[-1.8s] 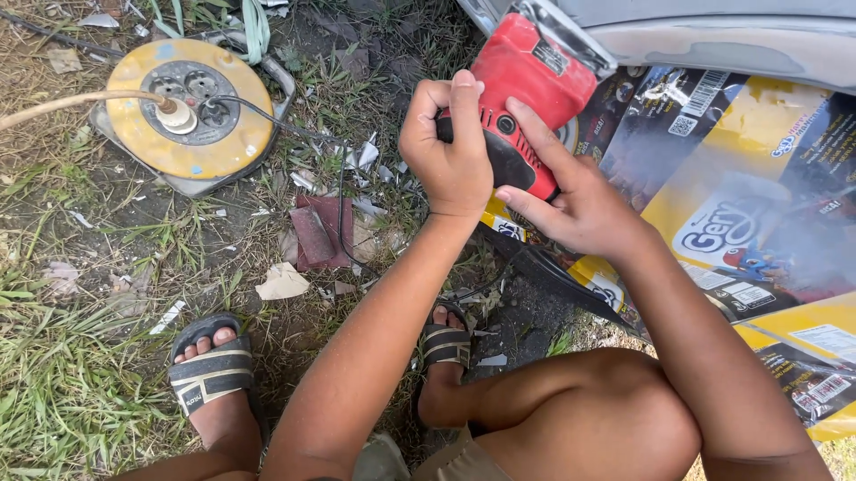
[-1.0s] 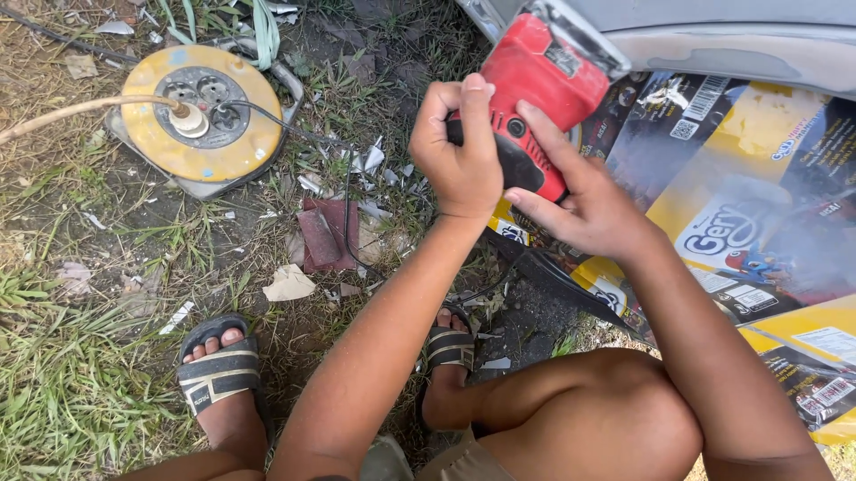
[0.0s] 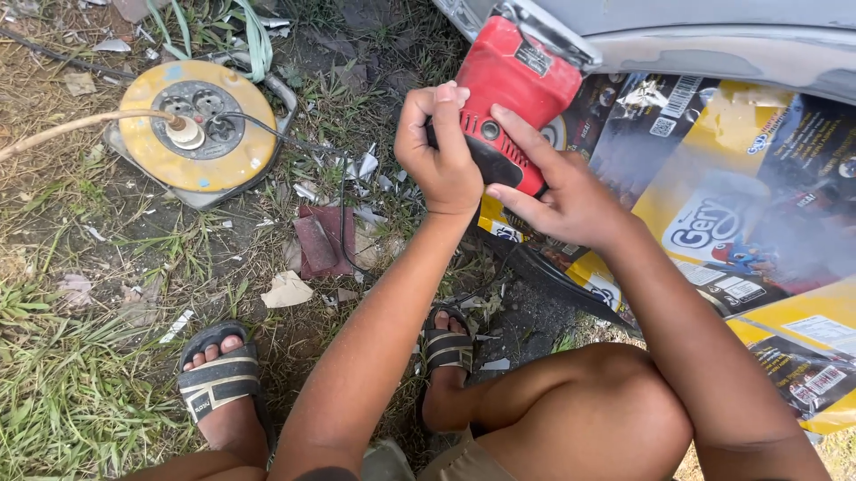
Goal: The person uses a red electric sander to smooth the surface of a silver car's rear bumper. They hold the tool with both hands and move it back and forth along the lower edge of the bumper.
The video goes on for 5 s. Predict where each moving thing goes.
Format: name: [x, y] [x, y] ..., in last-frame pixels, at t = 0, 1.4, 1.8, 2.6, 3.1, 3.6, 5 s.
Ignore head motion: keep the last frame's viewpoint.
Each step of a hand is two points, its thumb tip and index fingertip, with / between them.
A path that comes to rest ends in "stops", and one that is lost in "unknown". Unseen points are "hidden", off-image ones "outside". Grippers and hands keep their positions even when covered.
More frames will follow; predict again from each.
left hand: [439, 94]/[459, 109] [456, 107]/[474, 118] [448, 105]/[469, 116] [430, 107]/[459, 111] [455, 110]/[484, 114] [452, 114]/[480, 112] [495, 113]/[508, 117]
right hand: [496, 195]/[498, 116] [501, 196]/[512, 124] [496, 194]/[507, 122] [489, 191]/[499, 119] [504, 197]/[521, 126] [504, 195]/[519, 126] [498, 197]/[529, 112]

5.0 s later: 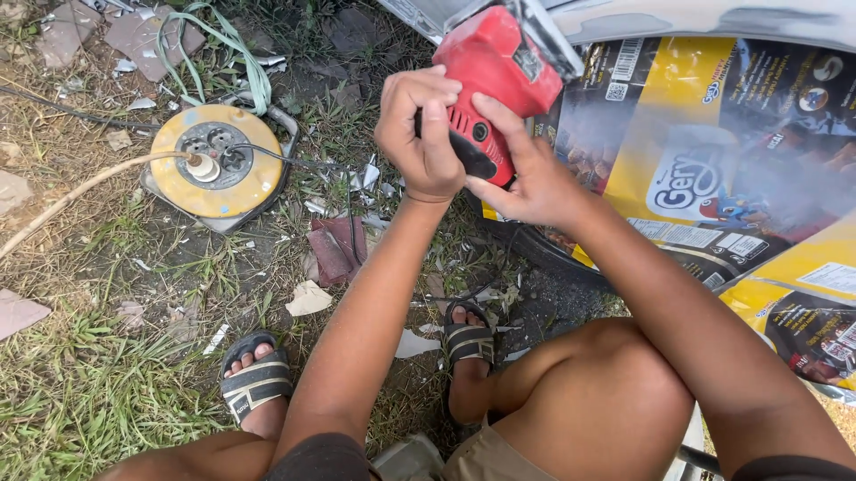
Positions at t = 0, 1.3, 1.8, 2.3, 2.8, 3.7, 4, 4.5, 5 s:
left hand: [430, 104]/[451, 107] [625, 78]/[595, 100] outside [568, 95]/[581, 108] [616, 133]/[598, 153] [588, 116]/[567, 149] [609, 122]/[584, 154] [615, 127]/[591, 154] [604, 123]/[582, 154]
right hand: [470, 183]/[479, 101] [546, 190]/[607, 94] [567, 188]/[633, 102] [540, 183]/[609, 96] [551, 207]/[633, 129] [542, 185]/[623, 110] [546, 190]/[636, 124] [548, 185]/[643, 128] [544, 188]/[636, 122]

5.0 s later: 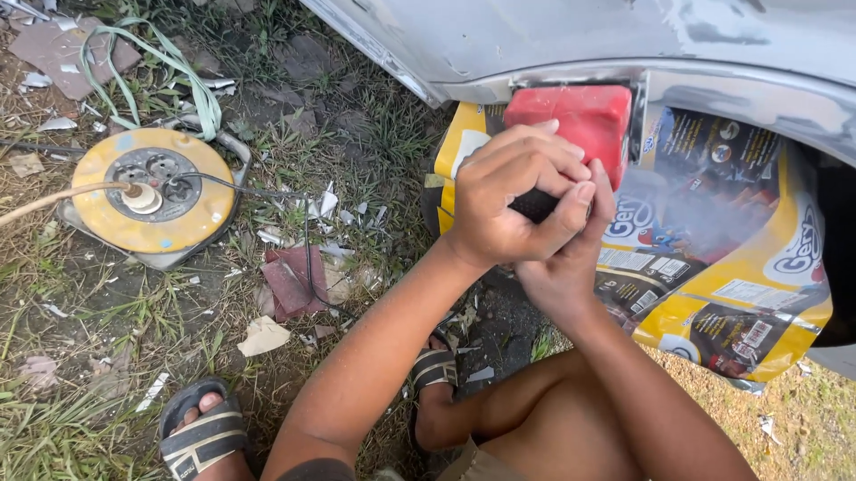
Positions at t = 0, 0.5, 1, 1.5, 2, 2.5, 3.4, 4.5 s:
left hand: [592, 180]/[569, 204] [533, 124]/[511, 164] [657, 169]/[632, 177] [595, 148]/[590, 161] [491, 138]/[502, 174] [611, 145]/[600, 165] [580, 123]/[573, 157] [417, 57]/[444, 105]
right hand: [516, 223]/[601, 170] [481, 217]/[541, 139] [585, 192]/[577, 172] [506, 222]/[601, 160] [481, 221]/[517, 138] [520, 222]/[603, 155] [514, 220]/[582, 142] [472, 201]/[476, 129]

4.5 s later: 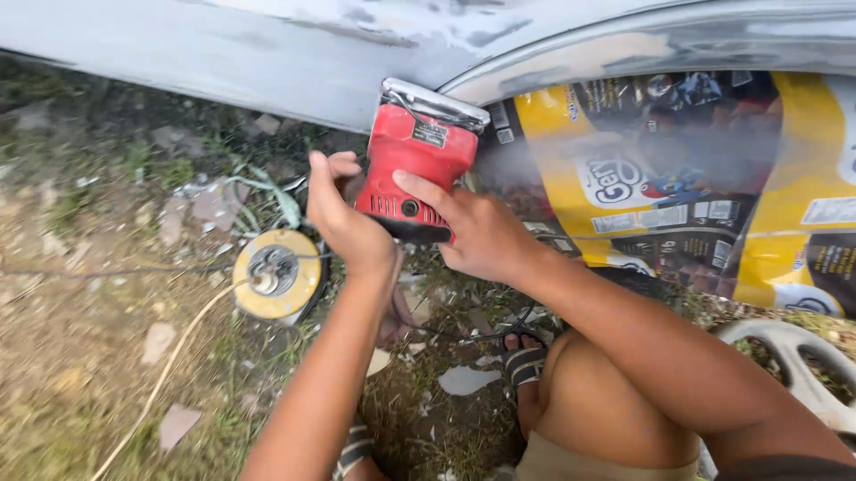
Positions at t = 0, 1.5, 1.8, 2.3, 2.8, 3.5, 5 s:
left hand: [315, 160]/[356, 178] [426, 186]/[381, 150] [430, 183]/[383, 148] [410, 186]/[374, 155] [422, 181]/[381, 143] [429, 186]/[390, 150] [449, 196]/[409, 159]
right hand: [440, 228]/[402, 179] [450, 233]/[447, 145] [450, 233]/[447, 142] [443, 239]/[435, 157] [455, 231]/[452, 143] [460, 233]/[458, 143] [465, 233]/[461, 158]

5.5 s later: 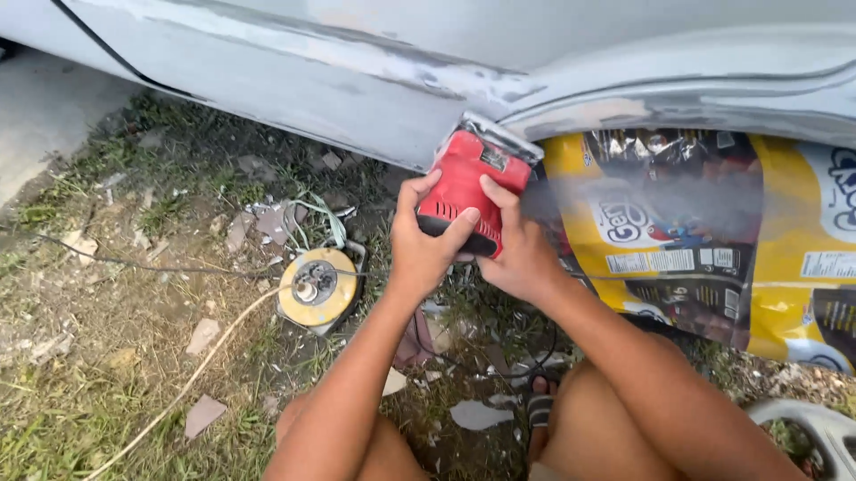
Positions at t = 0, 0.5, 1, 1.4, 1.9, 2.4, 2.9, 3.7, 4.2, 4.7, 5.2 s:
left hand: [468, 207]/[437, 176] [466, 213]/[436, 188] [471, 207]/[440, 172] [450, 204]/[427, 180] [456, 214]/[430, 182] [453, 206]/[428, 178] [450, 204]/[425, 181] [444, 200]/[419, 173] [470, 220]/[427, 155] [472, 219]/[429, 157] [464, 215]/[421, 149]
right hand: [482, 249]/[484, 176] [480, 255]/[474, 183] [485, 247]/[491, 174] [475, 250]/[474, 182] [478, 254]/[474, 183] [477, 248]/[474, 180] [473, 249]/[472, 179] [458, 249]/[459, 178] [467, 248]/[467, 174] [465, 249]/[468, 178] [456, 247]/[459, 170]

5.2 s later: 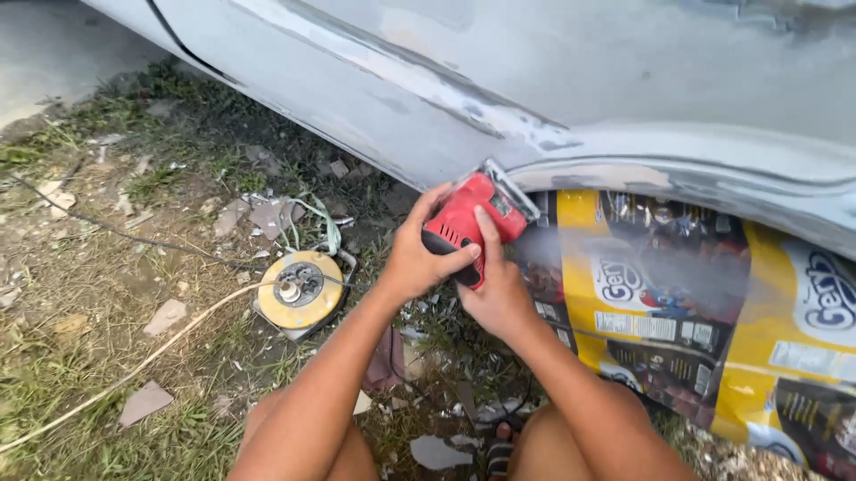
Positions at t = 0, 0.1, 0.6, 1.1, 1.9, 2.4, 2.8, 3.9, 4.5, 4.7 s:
left hand: [482, 252]/[451, 183] [480, 249]/[447, 184] [475, 246]/[451, 186] [488, 252]/[463, 185] [477, 246]/[456, 190] [479, 243]/[457, 183] [476, 231]/[456, 178] [479, 245]/[443, 193] [505, 247]/[468, 188] [515, 251]/[477, 185]
right hand: [464, 282]/[482, 210] [459, 285]/[479, 209] [451, 282]/[469, 209] [458, 286]/[483, 209] [457, 287]/[470, 212] [464, 287]/[483, 209] [464, 283]/[481, 205] [469, 293]/[477, 215] [483, 290]/[505, 215] [486, 288]/[517, 218]

